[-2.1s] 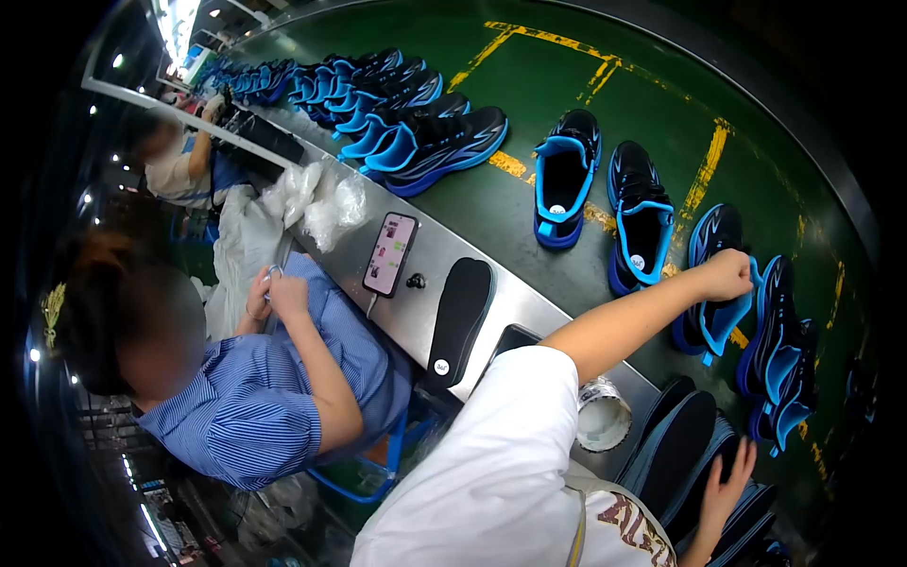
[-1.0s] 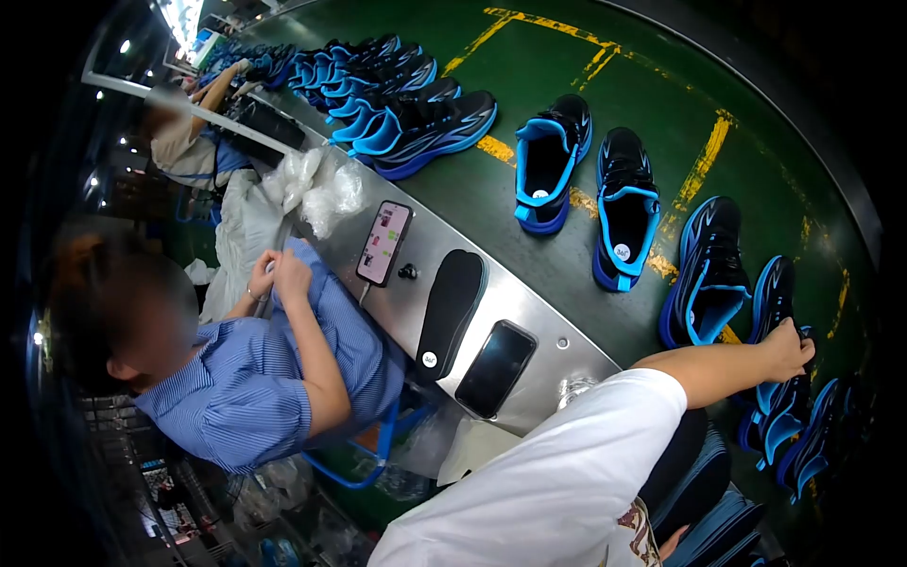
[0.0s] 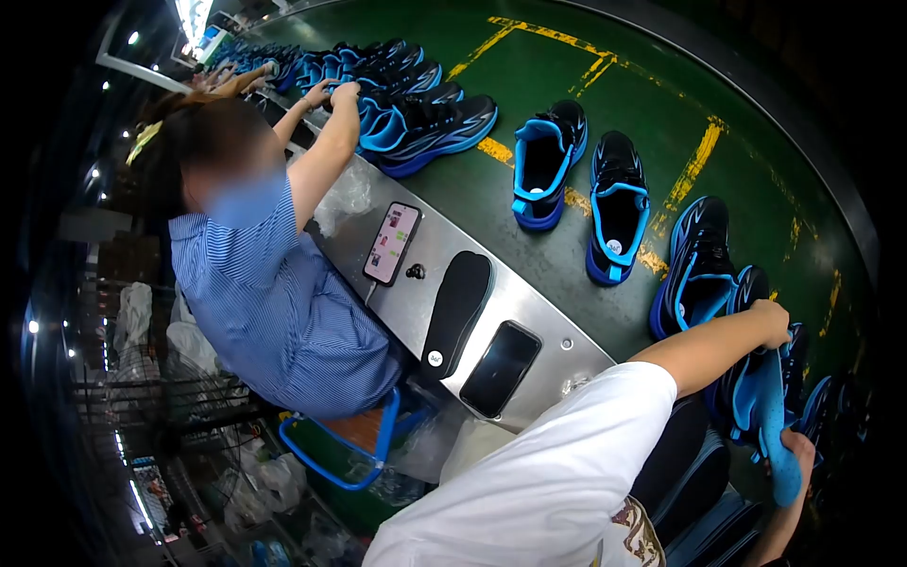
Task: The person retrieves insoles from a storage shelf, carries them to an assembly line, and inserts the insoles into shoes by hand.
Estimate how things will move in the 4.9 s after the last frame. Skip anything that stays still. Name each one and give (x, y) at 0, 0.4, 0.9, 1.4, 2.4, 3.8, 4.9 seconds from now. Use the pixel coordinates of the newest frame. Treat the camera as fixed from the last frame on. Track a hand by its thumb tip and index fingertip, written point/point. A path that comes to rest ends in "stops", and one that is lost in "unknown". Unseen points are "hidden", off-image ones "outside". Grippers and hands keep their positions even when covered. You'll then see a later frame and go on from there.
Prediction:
black insole with blue underside: (772, 422) (757, 412) (746, 390) hidden hidden hidden (752, 375)
left hand: (787, 343)/(773, 333) (785, 350)/(772, 336) (770, 363)/(775, 328) (771, 350)/(761, 334) (770, 356)/(762, 336) (773, 322)/(767, 304) (761, 343)/(761, 335)
right hand: (788, 433)/(778, 442) (766, 405)/(765, 413) (741, 407)/(756, 403) (744, 373)/(744, 363) (743, 376)/(743, 365) (739, 362)/(737, 358) (728, 469)/(757, 448)

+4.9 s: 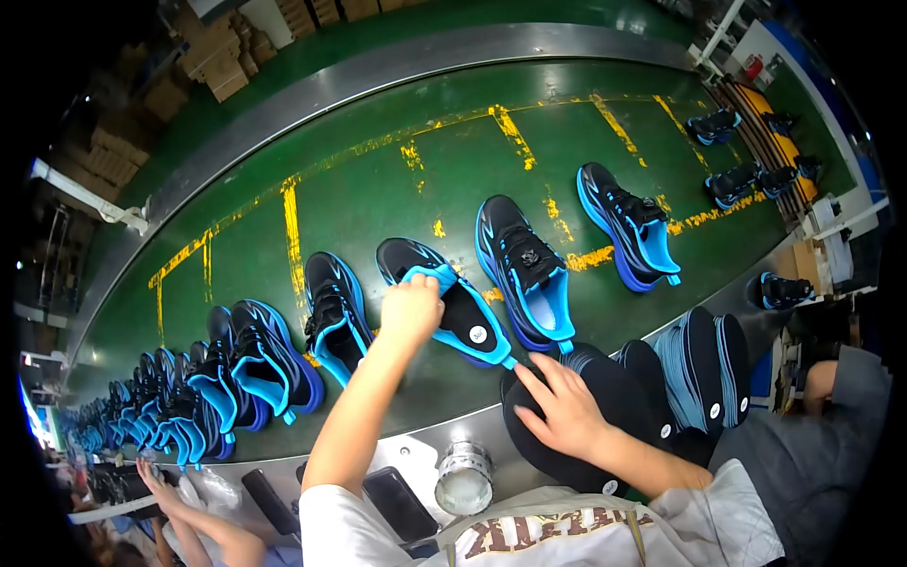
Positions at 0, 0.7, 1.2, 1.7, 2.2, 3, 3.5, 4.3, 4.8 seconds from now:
black and blue sneaker: (523, 272) (523, 272) (541, 274) (534, 270) (537, 269) (544, 269) (538, 265) (532, 267) (529, 264)
black insole with blue underside: (621, 401) (644, 338) (595, 280) (561, 270) (557, 270) (557, 270) (569, 282) (560, 272) (560, 272)
left hand: (433, 297)/(425, 294) (538, 307)/(514, 281) (551, 215)/(524, 234) (554, 231)/(536, 246) (553, 229)/(535, 249) (544, 230)/(528, 224) (549, 249)/(538, 240) (538, 251)/(533, 249) (504, 202)/(507, 214)
right hand: (523, 412)/(522, 367) (669, 407)/(678, 386) (631, 312)/(632, 310) (567, 300)/(574, 285) (563, 293)/(563, 292) (565, 300)/(568, 298) (572, 319)/(577, 311) (598, 304)/(593, 300) (674, 354)/(673, 332)

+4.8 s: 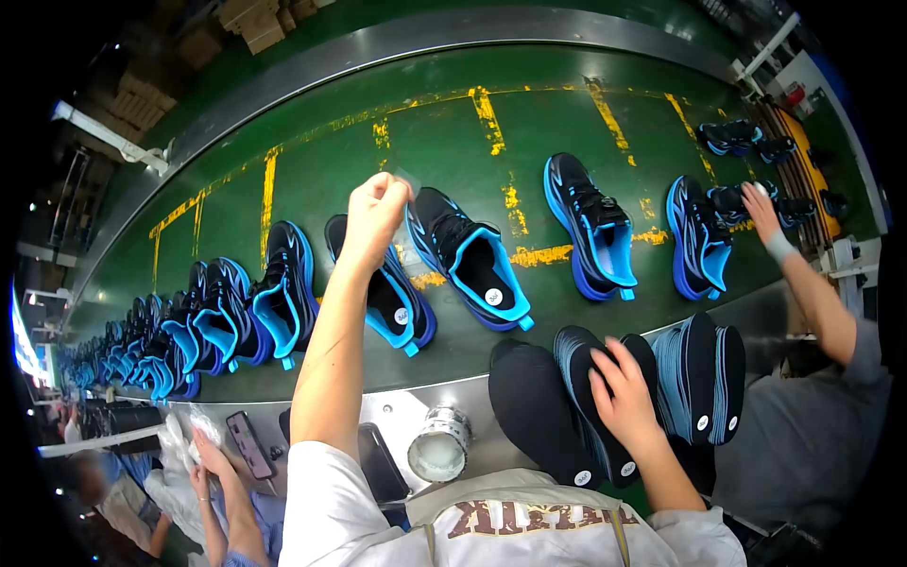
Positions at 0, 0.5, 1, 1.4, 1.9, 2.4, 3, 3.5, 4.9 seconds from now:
black insole with blue underside: (595, 397) (612, 391) (705, 302) (606, 238) (606, 245) (597, 247) (597, 248) (621, 251) (621, 251)
left hand: (404, 191)/(406, 203) (603, 215)/(595, 205) (620, 210)/(605, 194) (613, 198)/(588, 204) (613, 213)/(589, 202) (609, 206)/(599, 173) (601, 212)/(604, 206) (599, 216)/(600, 211) (543, 441)/(539, 430)
right hand: (594, 379)/(597, 354) (618, 454)/(645, 418) (711, 303)/(709, 311) (612, 268)/(613, 264) (621, 278)/(621, 273) (604, 270)/(600, 267) (604, 275)/(602, 274) (636, 285)/(636, 277) (592, 285)/(591, 248)

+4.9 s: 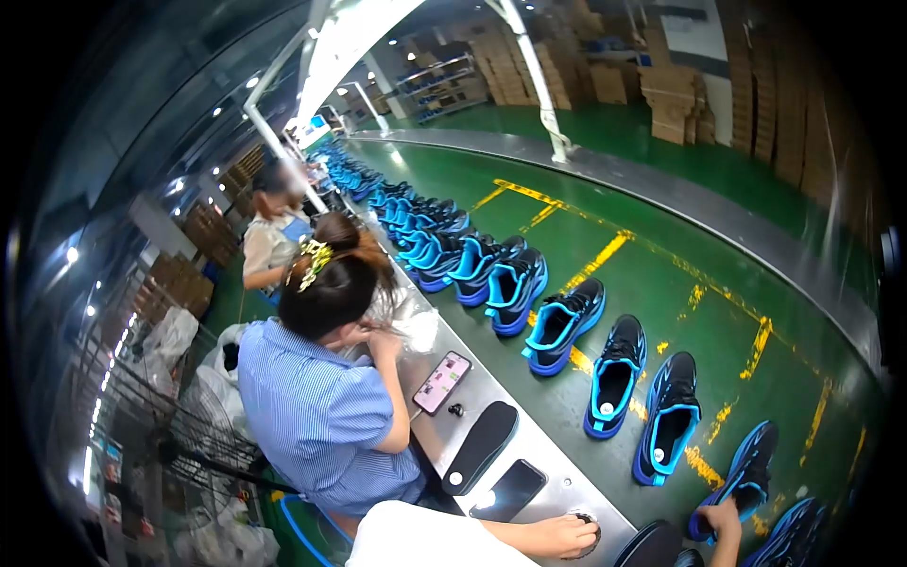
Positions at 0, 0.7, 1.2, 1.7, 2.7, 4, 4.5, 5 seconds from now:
black and blue sneaker: (784, 539) (784, 539) (784, 539) (784, 539) (784, 539) (765, 524) (769, 524) (772, 526)
black insole with blue underside: hidden hidden hidden hidden outside (777, 538) (780, 535) (778, 542)
left hand: (579, 549)/(588, 540) (585, 562)/(595, 556) (536, 556)/(548, 544) (508, 530)/(518, 511) outside/(807, 540) (807, 505)/(798, 500) (805, 510)/(796, 500) (804, 513)/(798, 501)
right hand: (701, 513)/(725, 492) outside outside outside unknown

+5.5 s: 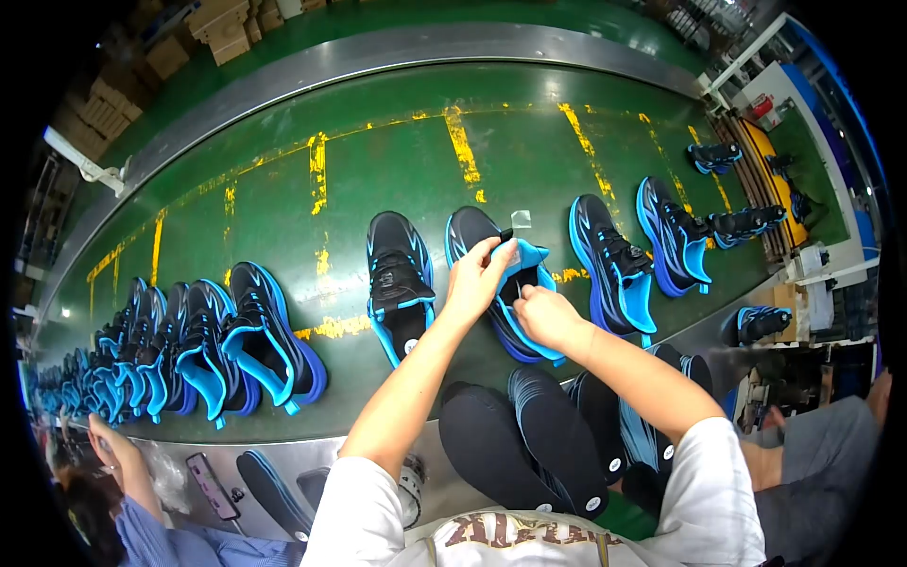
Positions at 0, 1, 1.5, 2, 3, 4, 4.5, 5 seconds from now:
black and blue sneaker: (401, 283) (401, 283) (401, 283) (401, 283) (411, 307) (395, 299) stops
black and blue sneaker: (502, 283) (502, 285) (500, 285) (476, 277) (471, 266) stops
black and blue sneaker: (612, 269) (612, 269) (612, 269) (612, 269) (612, 269) (565, 271) stops
black insole with blue underside: (560, 441) (560, 441) (560, 441) (560, 441) (627, 421) (713, 345) (621, 279) (602, 266)
left hand: (513, 246)/(498, 243) (508, 249)/(493, 223) (515, 279)/(510, 258) (482, 253)/(500, 233) (472, 232)/(467, 234) (592, 225)/(570, 232) (588, 237)/(566, 221) (583, 231)/(565, 251)
right hand: (522, 316)/(526, 313) (529, 331)/(530, 324) (549, 356)/(556, 340) (538, 356)/(534, 349) (624, 481)/(640, 447) (691, 338)/(686, 337) (601, 302)/(608, 291) (589, 293)/(588, 289)

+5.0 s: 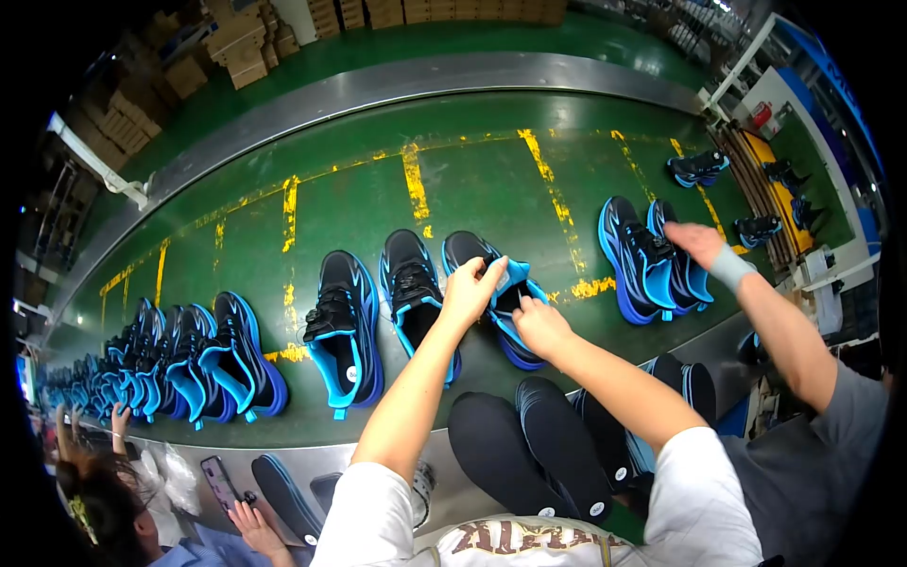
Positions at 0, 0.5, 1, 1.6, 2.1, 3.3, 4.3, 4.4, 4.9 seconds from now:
black and blue sneaker: (635, 259) (635, 259) (635, 259) (635, 259) (635, 261) (575, 282) (580, 280) stops
black insole with blue underside: (512, 299) (513, 304) (520, 312) (550, 299) stops
black insole with blue underside: (564, 445) (564, 445) (564, 445) (564, 445) (564, 445) (607, 429) (585, 282) stops
left hand: (503, 263)/(487, 283) (503, 266)/(487, 280) (502, 285)/(497, 263) (491, 301)/(489, 285) (487, 270)/(480, 253) (597, 303)/(578, 262) (608, 255)/(590, 260) (610, 258)/(590, 254) (609, 250)/(594, 254)
right hand: (522, 325)/(523, 321) (525, 333)/(527, 326) (521, 353)/(532, 344) (544, 384)/(546, 373) (645, 300)/(658, 293) (625, 490)/(635, 460) (614, 307)/(613, 300) (613, 311)/(617, 300) (602, 303)/(599, 303)

